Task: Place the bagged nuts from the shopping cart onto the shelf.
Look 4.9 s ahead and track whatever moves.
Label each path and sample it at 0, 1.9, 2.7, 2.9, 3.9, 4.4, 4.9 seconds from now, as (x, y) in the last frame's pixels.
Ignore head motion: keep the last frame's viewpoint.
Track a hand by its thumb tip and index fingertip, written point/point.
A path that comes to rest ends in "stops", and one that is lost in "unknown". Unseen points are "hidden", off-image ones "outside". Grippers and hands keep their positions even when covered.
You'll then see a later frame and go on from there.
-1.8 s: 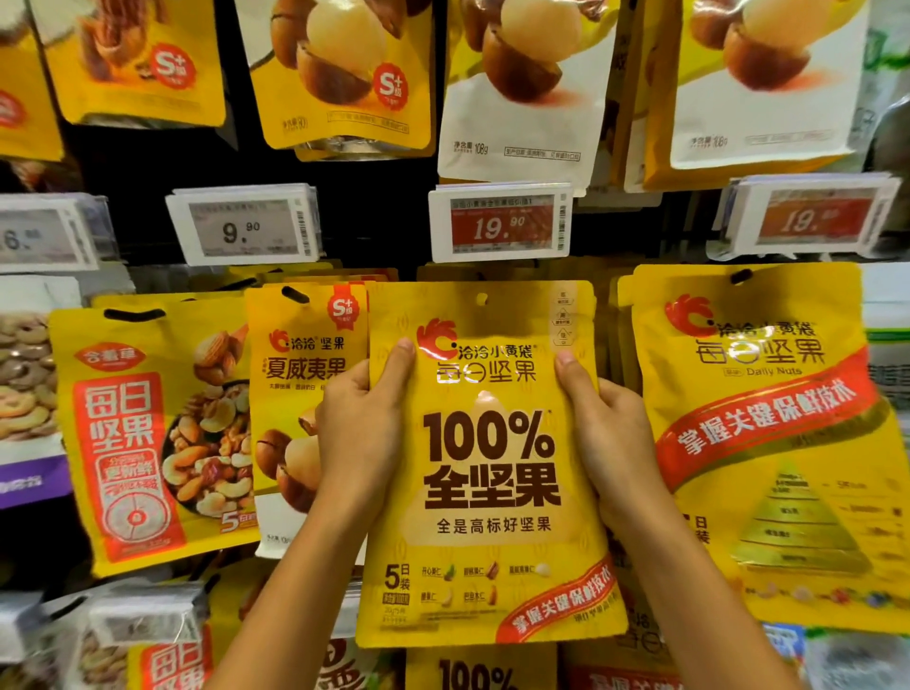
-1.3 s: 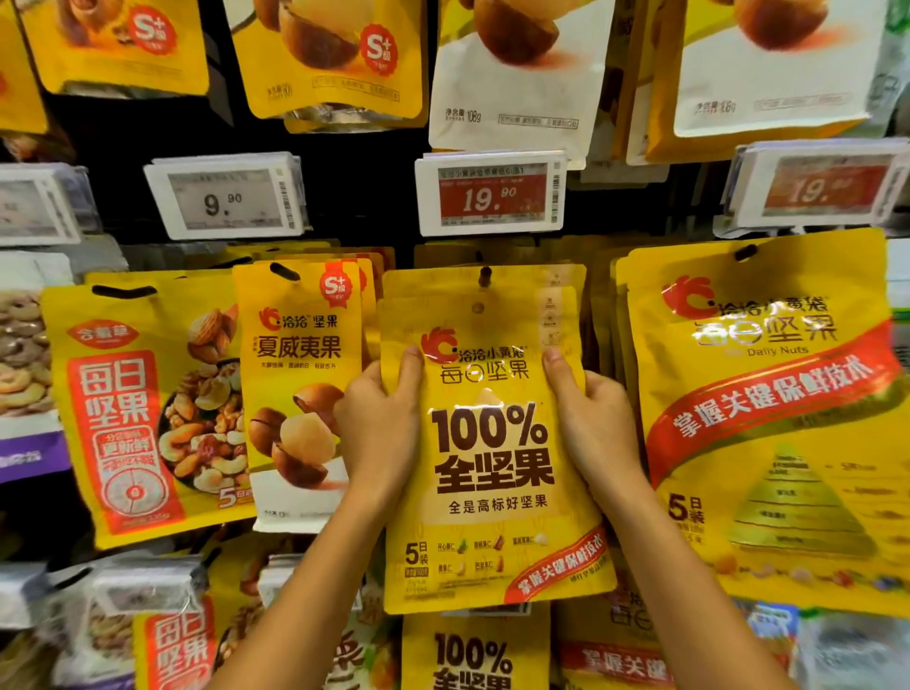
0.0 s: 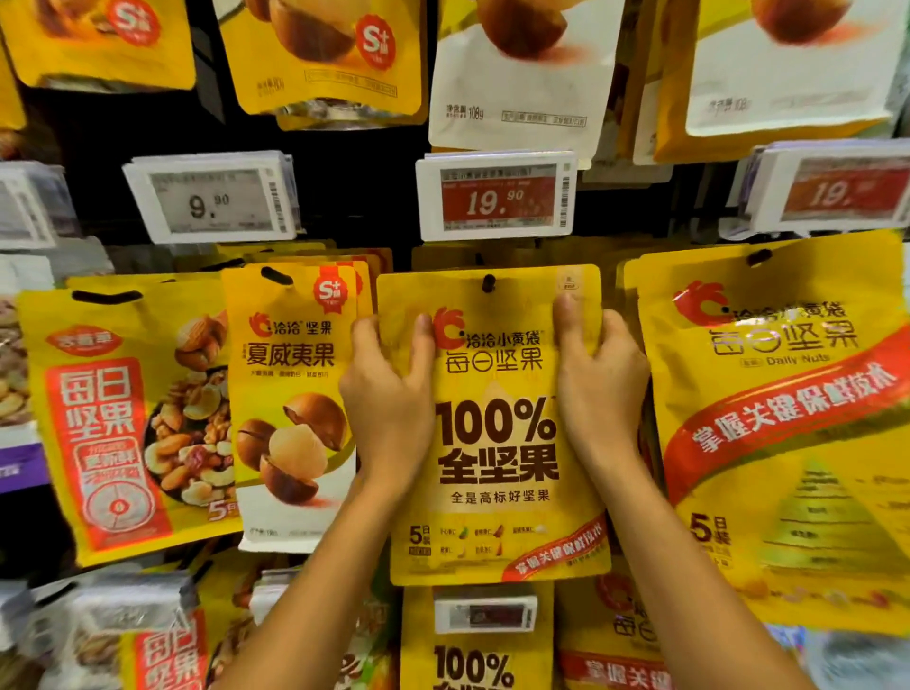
yellow 100% whole nuts bag: (493, 424) hidden hidden hidden hidden hidden (396, 414)

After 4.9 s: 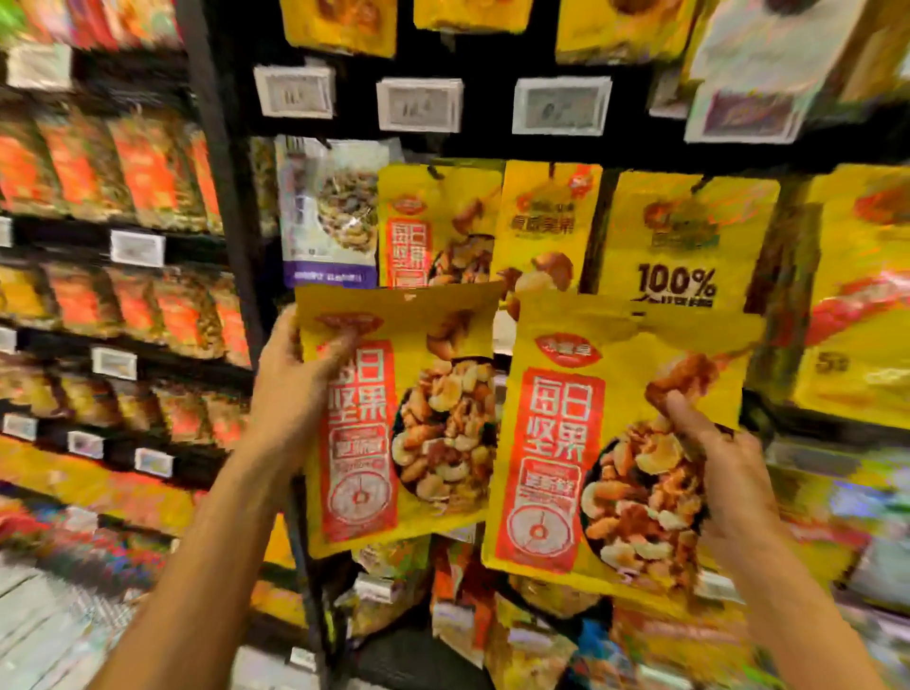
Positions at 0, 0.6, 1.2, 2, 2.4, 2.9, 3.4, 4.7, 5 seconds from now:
yellow and red mixed nuts bag: (402, 415) (418, 265) (429, 263) (380, 215) hidden hidden hidden hidden hidden
yellow and red mixed nuts bag: (614, 448) (567, 345) (580, 329) (461, 282) (435, 284) (432, 278) (429, 281) (442, 255) (432, 254)
left hand: (363, 325)/(357, 312) (394, 184)/(393, 200) (409, 183)/(409, 205) (404, 203)/(419, 219) (395, 195)/(402, 219) (394, 184)/(398, 215) (395, 175)/(399, 210) (427, 306)/(419, 264) (320, 267)/(294, 236)
right hand: (672, 392)/(666, 388) (579, 288)/(599, 301) (585, 271)/(606, 299) (482, 228)/(480, 235) (479, 200)/(472, 244) (478, 195)/(473, 238) (473, 183)/(463, 203) (440, 308)/(445, 271) (352, 244)/(357, 229)

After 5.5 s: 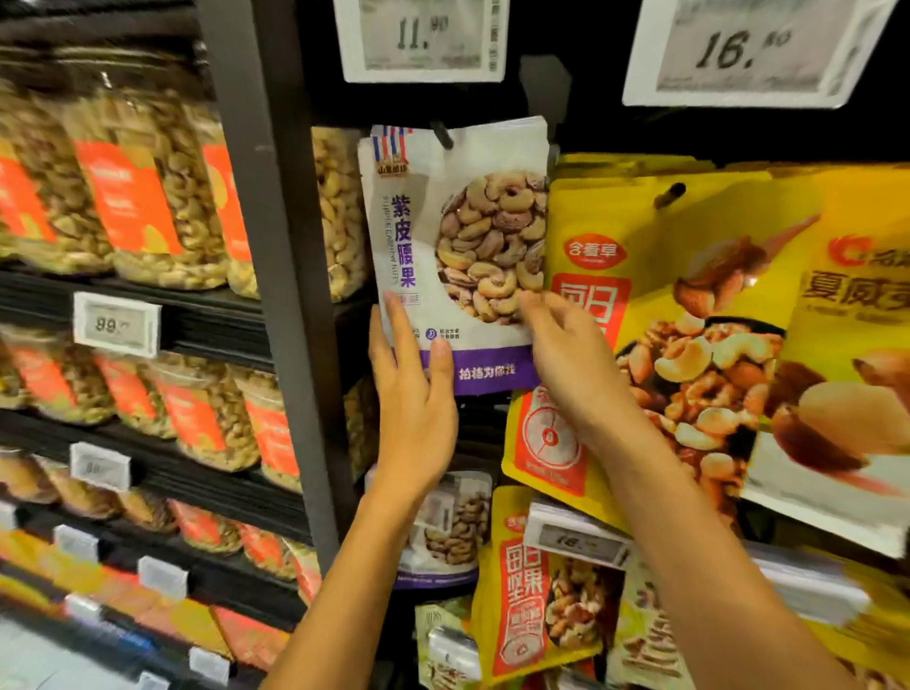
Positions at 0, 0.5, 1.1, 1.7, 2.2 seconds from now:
yellow and white macadamia bag: (846, 363) (846, 363) (850, 356) outside outside
left hand: (433, 332)/(384, 285) (433, 344)/(383, 293) (809, 451)/(817, 369) (886, 429)/(786, 348) outside/(889, 367)
right hand: (515, 292)/(490, 307) (485, 378)/(516, 322) (892, 404)/outside outside outside

